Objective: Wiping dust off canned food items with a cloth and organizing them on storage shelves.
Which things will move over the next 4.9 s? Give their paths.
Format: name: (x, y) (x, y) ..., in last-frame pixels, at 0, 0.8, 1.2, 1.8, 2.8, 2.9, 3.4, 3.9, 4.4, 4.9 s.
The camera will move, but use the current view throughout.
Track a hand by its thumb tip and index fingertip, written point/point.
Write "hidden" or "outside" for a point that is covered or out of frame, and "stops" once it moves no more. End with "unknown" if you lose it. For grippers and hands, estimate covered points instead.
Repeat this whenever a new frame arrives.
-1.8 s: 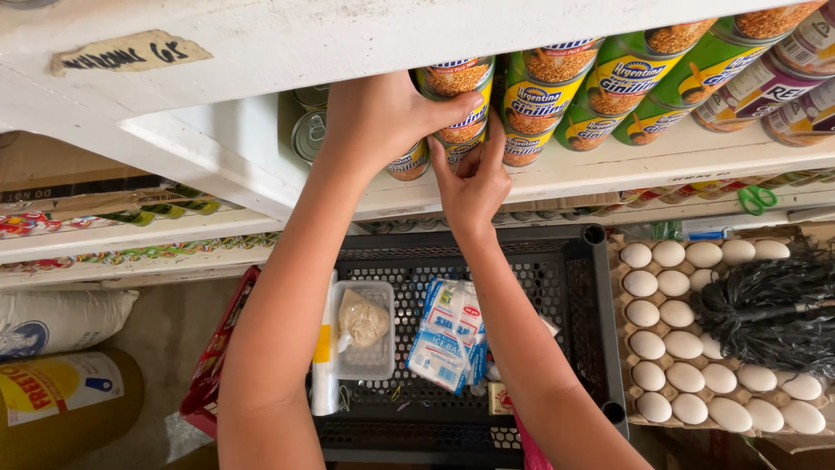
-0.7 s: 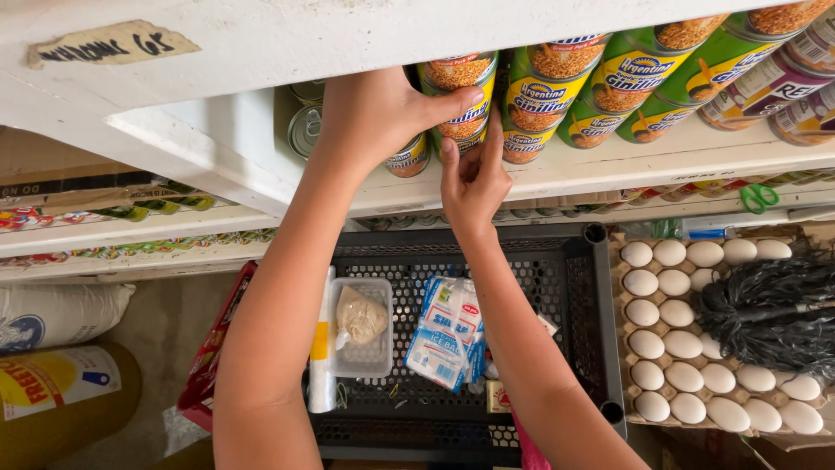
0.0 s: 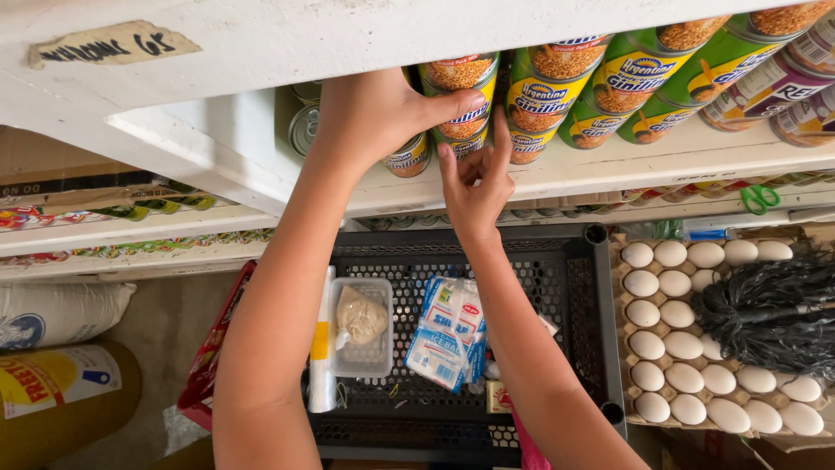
green and yellow Giniling can: hidden (379, 105) (380, 98) (376, 95) (376, 92) (376, 93) (352, 101) stops
left hand: (474, 100)/(433, 23) (405, 128)/(319, 67) (413, 120)/(339, 69) (415, 136)/(335, 72) (404, 140)/(333, 62) (398, 146)/(320, 62) (454, 358)/(435, 337) outside outside outside
right hand: (445, 146)/(502, 110) (504, 269)/(530, 252) (529, 311)/(546, 298) (542, 312)/(556, 299) (549, 314)/(559, 306) (553, 317)/(564, 309) (599, 356)/(605, 345) outside outside outside

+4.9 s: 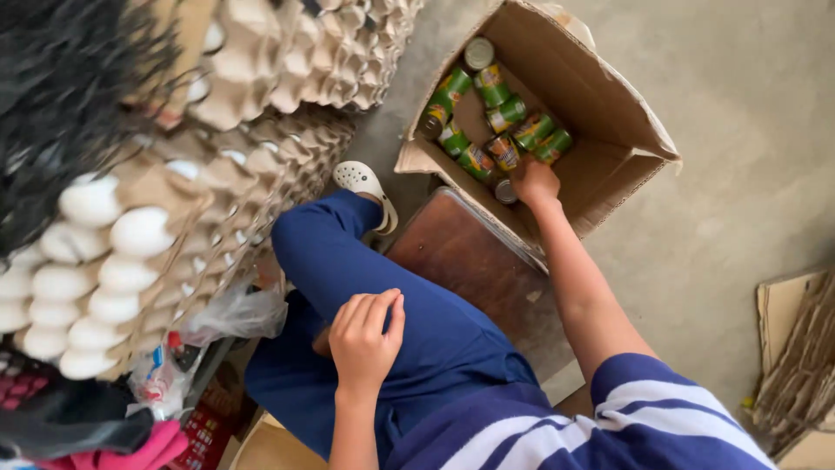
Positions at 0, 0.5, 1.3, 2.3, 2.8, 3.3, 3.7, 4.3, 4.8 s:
pink cloth: (137, 452) hidden hidden outside outside outside outside outside outside
wide green and yellow Giniling can: hidden hidden (451, 121) (95, 446) outside outside outside outside outside
left hand: (397, 296)/(393, 295) (419, 264)/(417, 262) (408, 244)/(405, 245) outside outside outside outside outside outside
right hand: (512, 173)/(523, 162) (459, 145)/(447, 129) (450, 134)/(465, 108) (30, 427)/outside outside outside outside outside outside

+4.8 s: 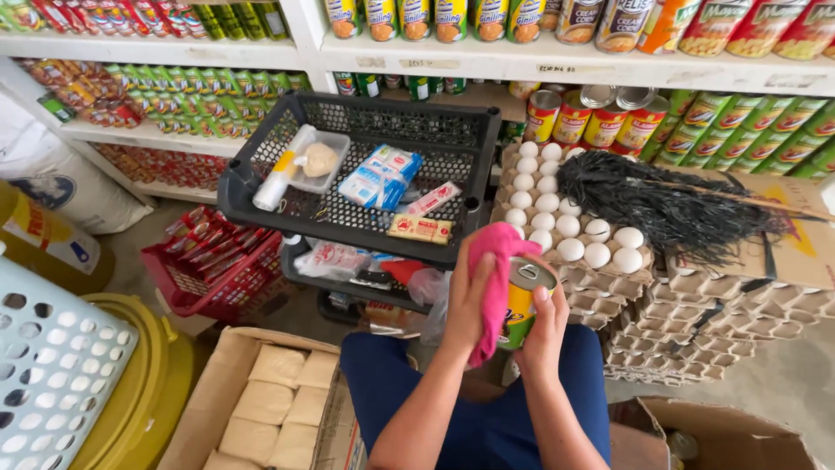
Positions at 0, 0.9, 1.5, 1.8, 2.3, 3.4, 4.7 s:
pink cloth: (494, 281) (519, 320) (520, 316) (508, 295) (494, 299) (483, 303) (463, 294)
wide green and yellow Giniling can: (524, 300) (525, 287) (534, 289) (535, 290) (524, 289) (508, 296) (502, 308)
left hand: (498, 264)/(495, 235) (539, 332)/(500, 283) (541, 326)/(502, 277) (513, 293)/(488, 257) (498, 299)/(480, 265) (484, 299)/(460, 272) (472, 290)/(458, 262)
right hand: (543, 286)/(530, 259) (545, 278)/(530, 255) (548, 283)/(537, 259) (541, 286)/(532, 260) (536, 288)/(526, 260) (515, 290)/(503, 270) (535, 279)/(501, 265)

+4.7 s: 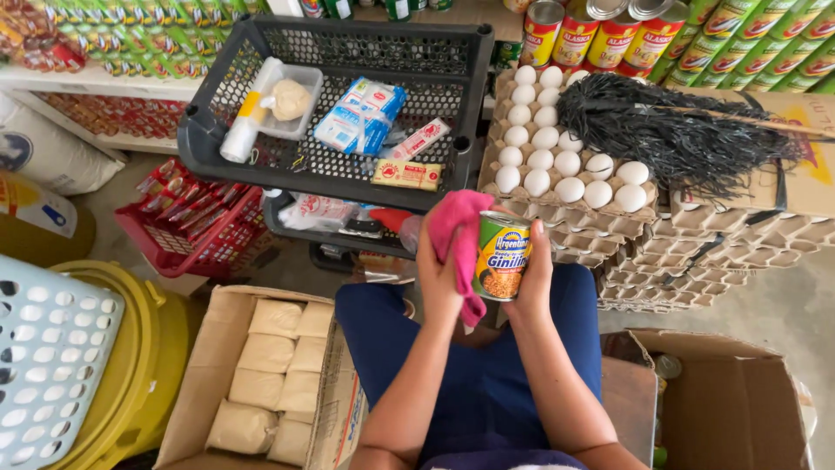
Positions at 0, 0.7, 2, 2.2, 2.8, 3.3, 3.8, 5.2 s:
pink cloth: (458, 244) (477, 259) (466, 269) (483, 264) (490, 270) (473, 284) (482, 278) (489, 274)
wide green and yellow Giniling can: (501, 256) (509, 236) (498, 233) (510, 245) (520, 234) (522, 231) (511, 230) (538, 231)
left hand: (469, 239)/(452, 207) (510, 290)/(495, 264) (504, 280)/(480, 237) (491, 262)/(478, 220) (496, 239)/(487, 218) (525, 281)/(523, 245) (513, 275)/(506, 241) (504, 273)/(499, 254)
right hand: (539, 223)/(500, 208) (538, 222)/(514, 202) (522, 222)/(520, 209) (540, 216)/(512, 214) (523, 220)/(511, 211) (536, 222)/(525, 213) (541, 222)/(508, 205) (562, 217)/(522, 213)

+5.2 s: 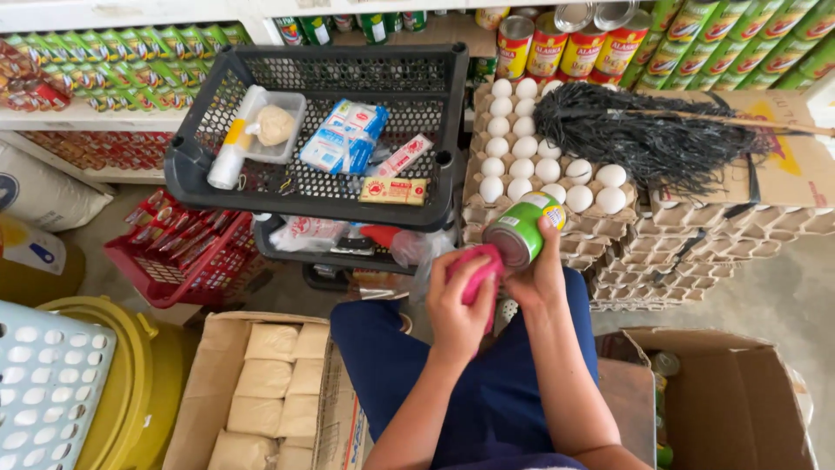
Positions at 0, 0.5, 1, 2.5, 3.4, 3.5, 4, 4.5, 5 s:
pink cloth: (478, 274) (477, 267) (485, 265) (482, 266) (398, 275) (417, 284) (436, 267) (463, 275) (468, 275)
wide green and yellow Giniling can: (524, 230) (523, 229) (526, 233) (510, 235) (511, 239) (510, 240) (516, 240) (510, 242) (511, 247)
left hand: (492, 272)/(486, 253) (495, 267)/(493, 250) (499, 259)/(494, 243) (520, 263)/(517, 243) (472, 260)/(474, 244) (481, 271)/(480, 257) (485, 257)/(478, 242) (485, 258)/(476, 248) (486, 260)/(478, 253)
right hand: (547, 215)/(509, 213) (545, 218)/(508, 212) (548, 221)/(509, 217) (502, 238)/(519, 206) (500, 248)/(508, 212) (503, 248)/(509, 211) (505, 248)/(507, 210) (500, 252)/(506, 212) (499, 256)/(505, 216)

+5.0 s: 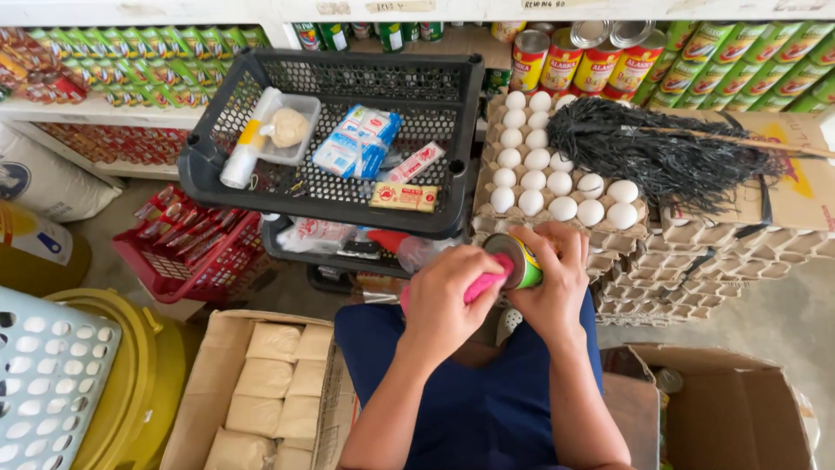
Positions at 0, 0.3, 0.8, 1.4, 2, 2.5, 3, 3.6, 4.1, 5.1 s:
pink cloth: (470, 283) (449, 282) (407, 151) (398, 200) stops
wide green and yellow Giniling can: (519, 260) (515, 265) (530, 251) (530, 259) (512, 213) (372, 56) outside outside outside outside
left hand: (495, 273)/(488, 266) (498, 265)/(495, 253) (447, 158)/(432, 133) (521, 307)/(535, 208) (504, 248)/(482, 195) (372, 67)/(379, 69) outside outside outside outside
right hand: (506, 269)/(515, 228) (503, 278)/(505, 232) (511, 272)/(544, 223) (570, 238)/(518, 223) (540, 216)/(523, 199) (383, 47)/(395, 45) outside outside (319, 7)/outside (317, 12)/outside

